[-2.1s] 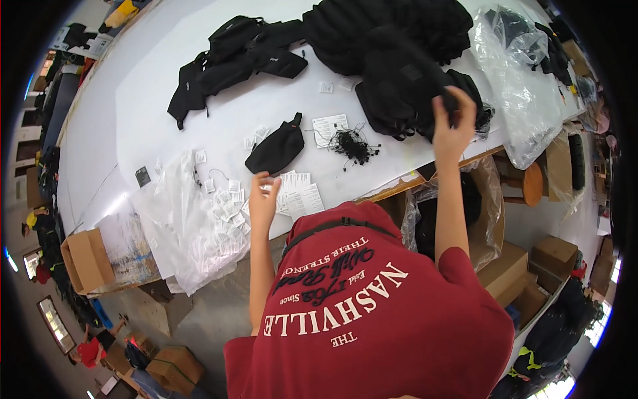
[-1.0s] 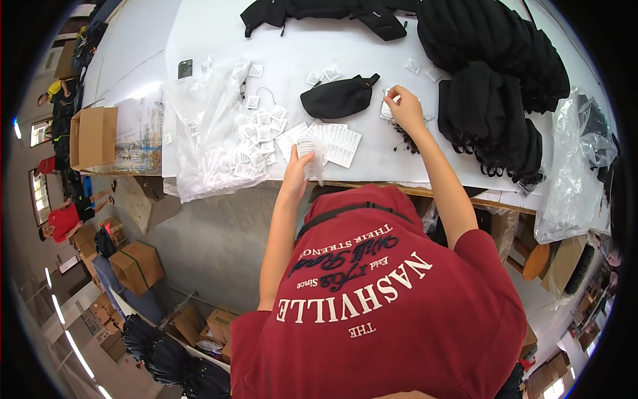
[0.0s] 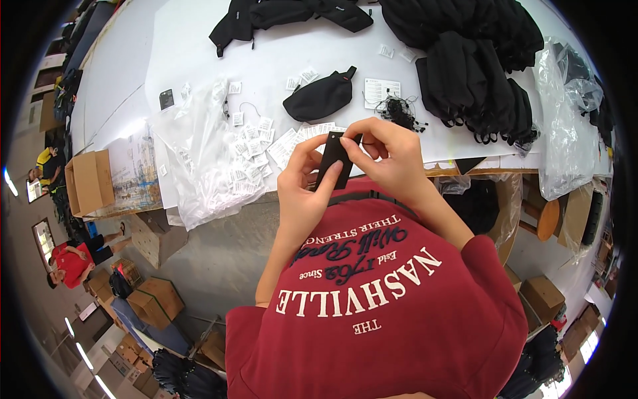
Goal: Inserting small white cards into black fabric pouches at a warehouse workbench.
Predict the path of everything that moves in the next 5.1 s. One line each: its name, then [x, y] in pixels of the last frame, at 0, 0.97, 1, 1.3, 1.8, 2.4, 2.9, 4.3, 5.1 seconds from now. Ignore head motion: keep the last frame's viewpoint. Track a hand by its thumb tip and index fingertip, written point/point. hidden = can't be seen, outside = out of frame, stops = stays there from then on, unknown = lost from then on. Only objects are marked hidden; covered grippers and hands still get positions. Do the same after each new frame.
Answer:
black fabric zip pouch: [319, 97] [319, 97] [319, 97] [319, 97] [310, 105] [310, 131] [305, 136] [329, 161] [337, 175]
black and white tag card: [336, 160] [351, 143] [353, 143] [358, 132] [371, 111] [348, 144] [327, 175] hidden [372, 180]
black tag string: [345, 139] [361, 118] [362, 118] [365, 108] [388, 103] [324, 157] [318, 158] [340, 163] [360, 150]
left hand: [339, 165]/[328, 137] [344, 134]/[349, 117] [343, 130]/[350, 116] [355, 112]/[361, 105] [348, 84]/[342, 80] [318, 162]/[313, 161] [300, 159]/[302, 157] [338, 172]/[338, 176] [341, 156]/[357, 150]
right hand: [348, 145]/[353, 136] [360, 121]/[361, 122] [363, 120]/[363, 122] [366, 108]/[367, 115] [388, 97]/[383, 102] [332, 161]/[331, 156] [335, 157]/[335, 154] [345, 163]/[344, 157] [366, 139]/[366, 127]

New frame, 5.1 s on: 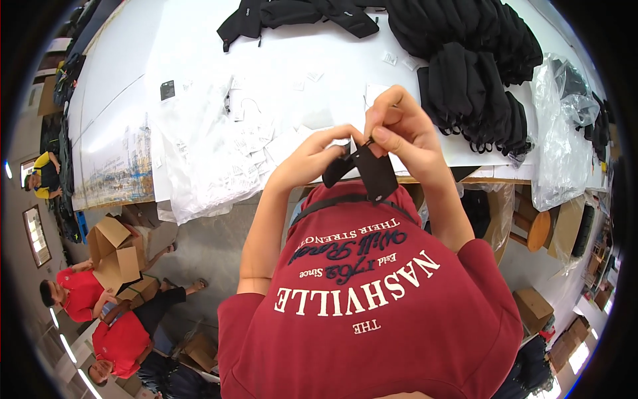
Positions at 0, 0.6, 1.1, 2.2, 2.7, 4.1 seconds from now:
black fabric zip pouch: [339, 170] [337, 180] [328, 167] [317, 189] [309, 196] [328, 200]
black and white tag card: [376, 174] [392, 177] hidden hidden hidden [387, 160]
black tag string: [367, 143] [409, 151] hidden hidden hidden hidden
left hand: [344, 152]/[359, 147] [318, 190]/[317, 174] [307, 186]/[314, 173] [332, 206]/[336, 197] [328, 209]/[324, 205] [333, 225]/[335, 217]
right hand: [373, 133]/[374, 121] [425, 136]/[432, 120] [387, 138]/[387, 134] [355, 188]/[349, 181] [340, 193]/[335, 189] [357, 211]/[355, 205]

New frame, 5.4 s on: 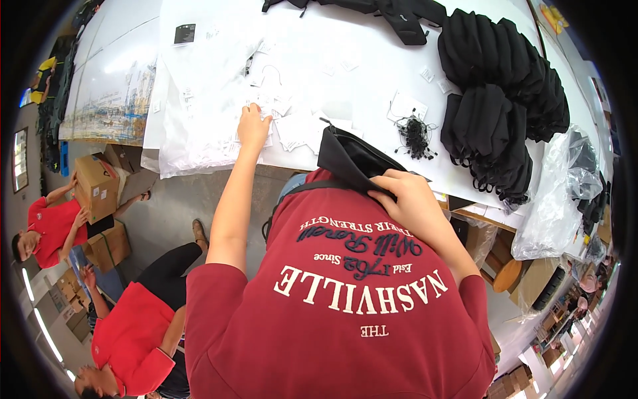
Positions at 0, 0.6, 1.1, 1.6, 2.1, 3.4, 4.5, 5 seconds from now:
black fabric zip pouch: [357, 163] [356, 156] [294, 168] [297, 215] [297, 201] [335, 180] [315, 133] [354, 158]
small white sachet: [256, 108] [358, 145] hidden hidden hidden hidden hidden hidden
left hand: [268, 117]/[257, 112] [340, 149]/[340, 138] [328, 177]/[328, 167] [318, 213]/[307, 199] [321, 223]/[319, 198] [323, 195]/[343, 185] [318, 138]/[314, 122] [352, 152]/[350, 132]
right hand: [374, 191]/[373, 183] [381, 180]/[364, 165] [355, 179]/[346, 161] [378, 187]/[369, 170] [389, 141]/[386, 135] [353, 169]/[363, 167] [341, 158]/[356, 150] [389, 96]/[393, 88]

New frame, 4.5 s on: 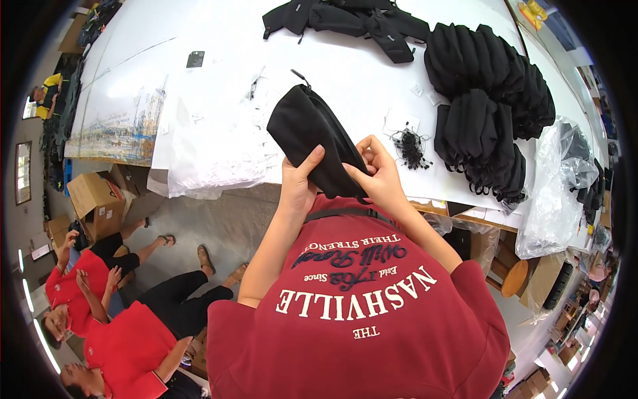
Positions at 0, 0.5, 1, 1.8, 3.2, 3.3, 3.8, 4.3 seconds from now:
black fabric zip pouch: [317, 140] [341, 155] [335, 146] [317, 127] [509, 161] [512, 167] stops
black and white tag card: hidden hidden hidden hidden [314, 146] [314, 146] [317, 139] [330, 139]
left hand: [319, 150]/[315, 137] [351, 158]/[348, 142] [341, 142]/[343, 129] [318, 118]/[327, 110] [320, 160]/[305, 145] [317, 156]/[301, 144] [315, 149]/[313, 125] [343, 144]/[327, 127]
right hand: [341, 166]/[354, 158] [379, 105]/[382, 98] [377, 136]/[380, 132] [350, 192]/[352, 189] [515, 160]/[524, 147] [494, 138]/[496, 132] [379, 128]/[383, 125] [384, 127]/[383, 129]

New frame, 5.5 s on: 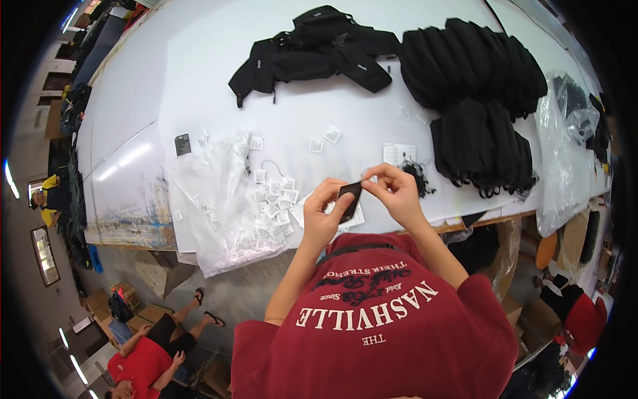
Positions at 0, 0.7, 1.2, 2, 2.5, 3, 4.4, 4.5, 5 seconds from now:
black and white tag card: [348, 200] [345, 122] [369, 135] [376, 183] hidden hidden [377, 225] [369, 215] [354, 255]
black tag string: [363, 181] [358, 123] [378, 135] [365, 176] [347, 186] [352, 192] [367, 221] [366, 223] [361, 228]
black fabric zip pouch: hidden hidden hidden [345, 147] [346, 152] [347, 158] [345, 145] [347, 148] [333, 200]
black fabric zip pouch: [304, 66] [311, 73] [319, 103] [337, 176] hidden hidden [344, 172] stops
black fabric zip pouch: [251, 75] [249, 79] [262, 96] [285, 157] [290, 155] stops
black fabric zip pouch: hidden hidden [260, 69] [281, 102] stops
black fabric zip pouch: hidden [314, 42] [318, 67] [323, 108] stops
black fabric zip pouch: [323, 24] [323, 24] [322, 40] [330, 80] stops
black fabric zip pouch: [366, 73] [366, 73] [372, 80] [385, 90] stops
left hand: [349, 194]/[352, 190] [306, 74]/[283, 46] [308, 95]/[305, 85] [338, 150]/[331, 144] [341, 183]/[343, 178] [341, 196]/[339, 193] [365, 224]/[365, 216] [346, 197]/[344, 180] [326, 211]/[328, 202]
right hand: [363, 186]/[366, 181] [356, 123]/[357, 128] [376, 135]/[376, 140] [365, 179]/[365, 179] [350, 190]/[352, 185] [363, 192]/[362, 185] [346, 166]/[355, 160] [361, 163]/[368, 160] [356, 211]/[359, 205]

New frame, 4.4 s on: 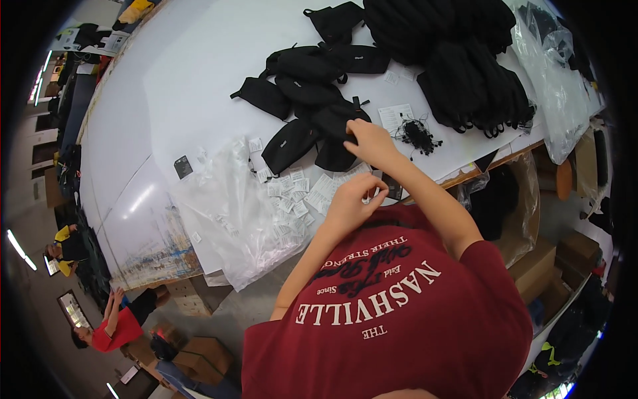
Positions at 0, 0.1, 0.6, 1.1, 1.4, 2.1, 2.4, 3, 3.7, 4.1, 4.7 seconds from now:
black and white tag card: [392, 187] [382, 181] [378, 222] [361, 228] [382, 196] [421, 109] [394, 131] hidden hidden hidden hidden
black tag string: [381, 186] [380, 187] [376, 192] [371, 199] [364, 175] [418, 157] hidden hidden hidden hidden hidden
black fabric zip pouch: [337, 120] [340, 121] [340, 171] [317, 197] [330, 194] [393, 220] [402, 217] [399, 207] [398, 190] [387, 181] [341, 186]
small white sachet: hidden hidden hidden hidden hidden hidden hidden hidden [289, 168] [305, 150] hidden
left hand: [379, 189]/[377, 180] [352, 167]/[345, 150] [337, 186]/[335, 175] [318, 218]/[308, 215] [326, 216]/[315, 214] [384, 242]/[373, 235] [396, 244]/[385, 237] [400, 217]/[395, 208] [305, 168]/[293, 166] [311, 155]/[305, 159] [343, 193]/[331, 165]
right hand: [345, 140]/[351, 132] [357, 132]/[363, 127] [366, 175]/[367, 168] [371, 189]/[352, 146] [369, 198]/[370, 194] [434, 111]/[424, 127] [400, 129]/[403, 147] [409, 204]/[413, 194] [427, 194]/[430, 184] [414, 185]/[415, 173] [390, 185]/[395, 180]

